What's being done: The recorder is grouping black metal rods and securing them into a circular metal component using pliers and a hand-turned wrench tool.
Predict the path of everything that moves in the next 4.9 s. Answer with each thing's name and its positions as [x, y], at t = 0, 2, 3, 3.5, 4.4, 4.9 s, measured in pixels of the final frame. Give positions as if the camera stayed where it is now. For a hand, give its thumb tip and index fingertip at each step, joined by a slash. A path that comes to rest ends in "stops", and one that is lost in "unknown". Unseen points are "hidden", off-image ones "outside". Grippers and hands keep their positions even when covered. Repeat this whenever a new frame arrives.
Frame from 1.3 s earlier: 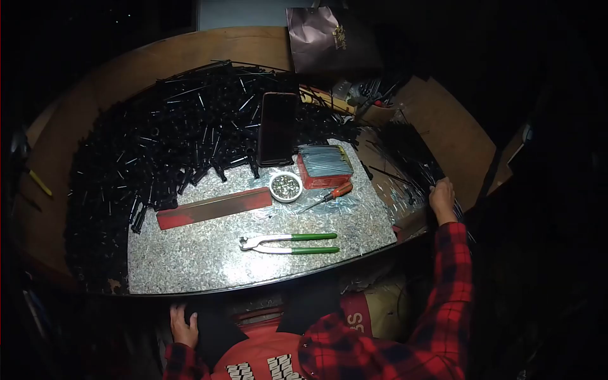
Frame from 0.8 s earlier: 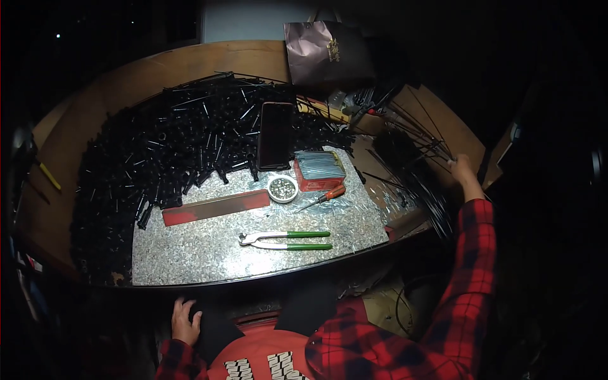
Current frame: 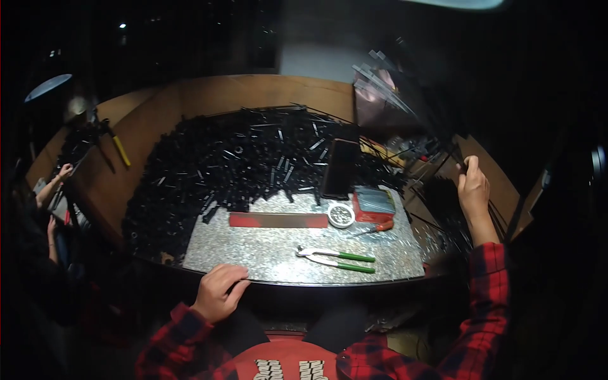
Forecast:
bundle of black hinged metal rods: [432, 128] [266, 201] [233, 208] [231, 206] [228, 212] [217, 215]
single black metal rod: hidden hidden hidden hidden [246, 193] [317, 128]
left hand: [246, 282]/[244, 276] [141, 203]/[139, 190] [270, 261]/[228, 188] [268, 239]/[237, 193] [246, 215]/[239, 203] [233, 215]/[229, 209]
right hand: [464, 166]/[470, 163] [285, 182]/[298, 183] [272, 242]/[280, 225] [255, 240]/[265, 220] [249, 188]/[257, 191] [321, 125]/[325, 135]

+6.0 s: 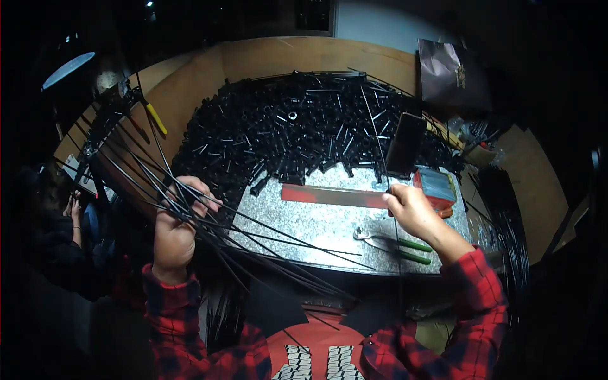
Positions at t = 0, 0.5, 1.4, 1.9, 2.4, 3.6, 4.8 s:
bundle of black hinged metal rods: [190, 211] [178, 209] [192, 193] [279, 176] [318, 185] [325, 239] [327, 227]
single black metal rod: [388, 182] [293, 154] [337, 65] stops
left hand: [205, 199]/[202, 190] [195, 201]/[192, 195] [195, 178]/[197, 169] [275, 150]/[274, 143] [328, 170]/[330, 155] [327, 281]/[338, 247] [325, 283]/[335, 238]
right hand: [385, 196]/[389, 200] [311, 146]/[307, 136] [278, 201]/[269, 181] [335, 285]/[320, 260] [364, 286]/[347, 266] [337, 294]/[340, 290] [444, 184]/[444, 183]

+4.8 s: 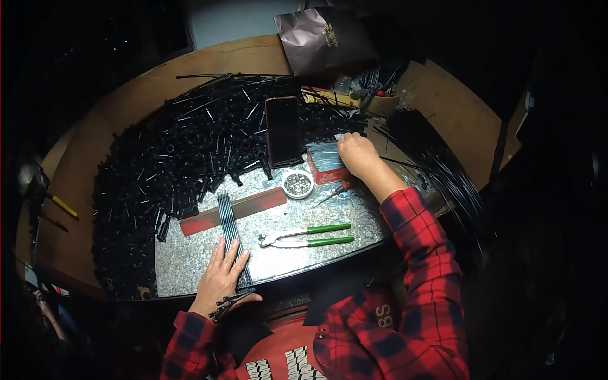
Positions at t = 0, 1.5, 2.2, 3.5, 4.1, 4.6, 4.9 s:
left hand: [259, 298]/[245, 254] [251, 284]/[242, 246] [262, 291]/[240, 248] [255, 295]/[241, 245] [254, 292]/[238, 245] [255, 291]/[236, 246] [260, 294]/[234, 246]
right hand: [343, 150]/[344, 148] [256, 191]/[246, 185] [256, 191]/[245, 185] [254, 187]/[249, 186] [252, 187]/[227, 188] [249, 187]/[246, 183] [250, 190]/[250, 189]

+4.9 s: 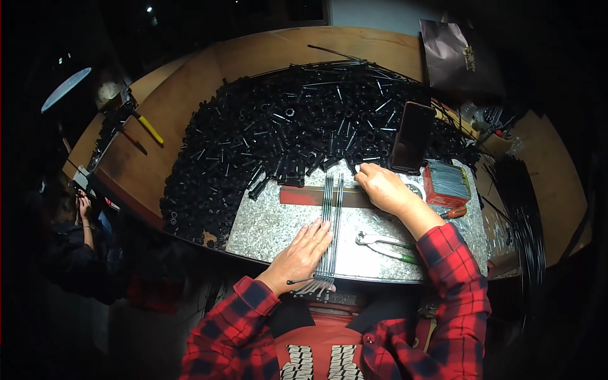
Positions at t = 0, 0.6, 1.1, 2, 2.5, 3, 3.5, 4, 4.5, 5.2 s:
left hand: [334, 287]/[331, 232] [336, 289]/[331, 232] [326, 278]/[332, 231] [337, 281]/[342, 239] [336, 282]/[342, 237] [327, 275]/[337, 238] [338, 284]/[337, 239] [337, 283]/[337, 240] unknown
right hand: [365, 184]/[366, 182] [360, 181]/[359, 178] [363, 180]/[359, 177] [465, 184]/[464, 181] [434, 174]/[426, 167] [373, 184]/[365, 178] [368, 184]/[367, 181] [365, 181]/[362, 178] [363, 180]/[363, 179] [363, 181]/[358, 176]

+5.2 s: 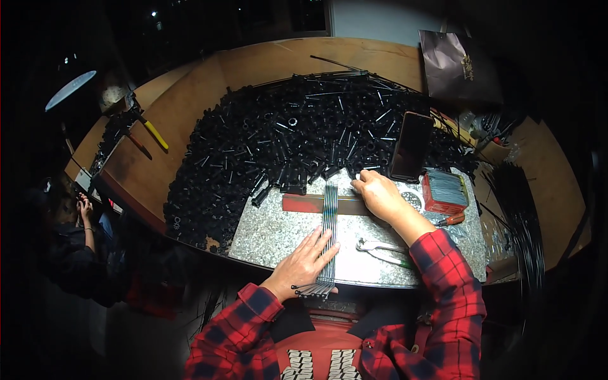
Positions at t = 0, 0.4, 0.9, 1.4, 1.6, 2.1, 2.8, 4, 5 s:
thin silver wire: [348, 187] [347, 186] [344, 186] [344, 187] [342, 186] [339, 187] [337, 187] [329, 188] hidden
right hand: [362, 189]/[358, 184] [361, 187]/[360, 183] [359, 188]/[359, 186] [358, 187]/[355, 183] [357, 188]/[354, 182] [356, 188]/[353, 182] [354, 190]/[350, 183] [387, 181]/[369, 165] [457, 182]/[461, 182]

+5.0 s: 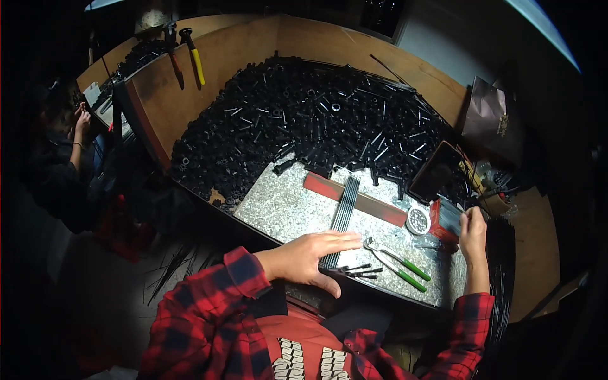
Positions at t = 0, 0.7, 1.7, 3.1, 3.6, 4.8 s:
bundle of black hinged metal rods: [339, 228] [350, 242] [349, 238] [340, 247] [468, 268] [390, 255]
thin silver wire: [464, 213] [397, 261] [391, 257] hidden hidden hidden
left hand: [334, 296]/[360, 242] [375, 271]/[384, 258] [375, 264]/[387, 253] [320, 286]/[349, 253] [390, 287]/[393, 271] [347, 298]/[357, 295]
right hand: [464, 216]/[467, 218] [420, 270]/[417, 261] [418, 267]/[411, 257] [389, 277]/[391, 264] [584, 199]/[563, 154] [428, 236]/[406, 240]

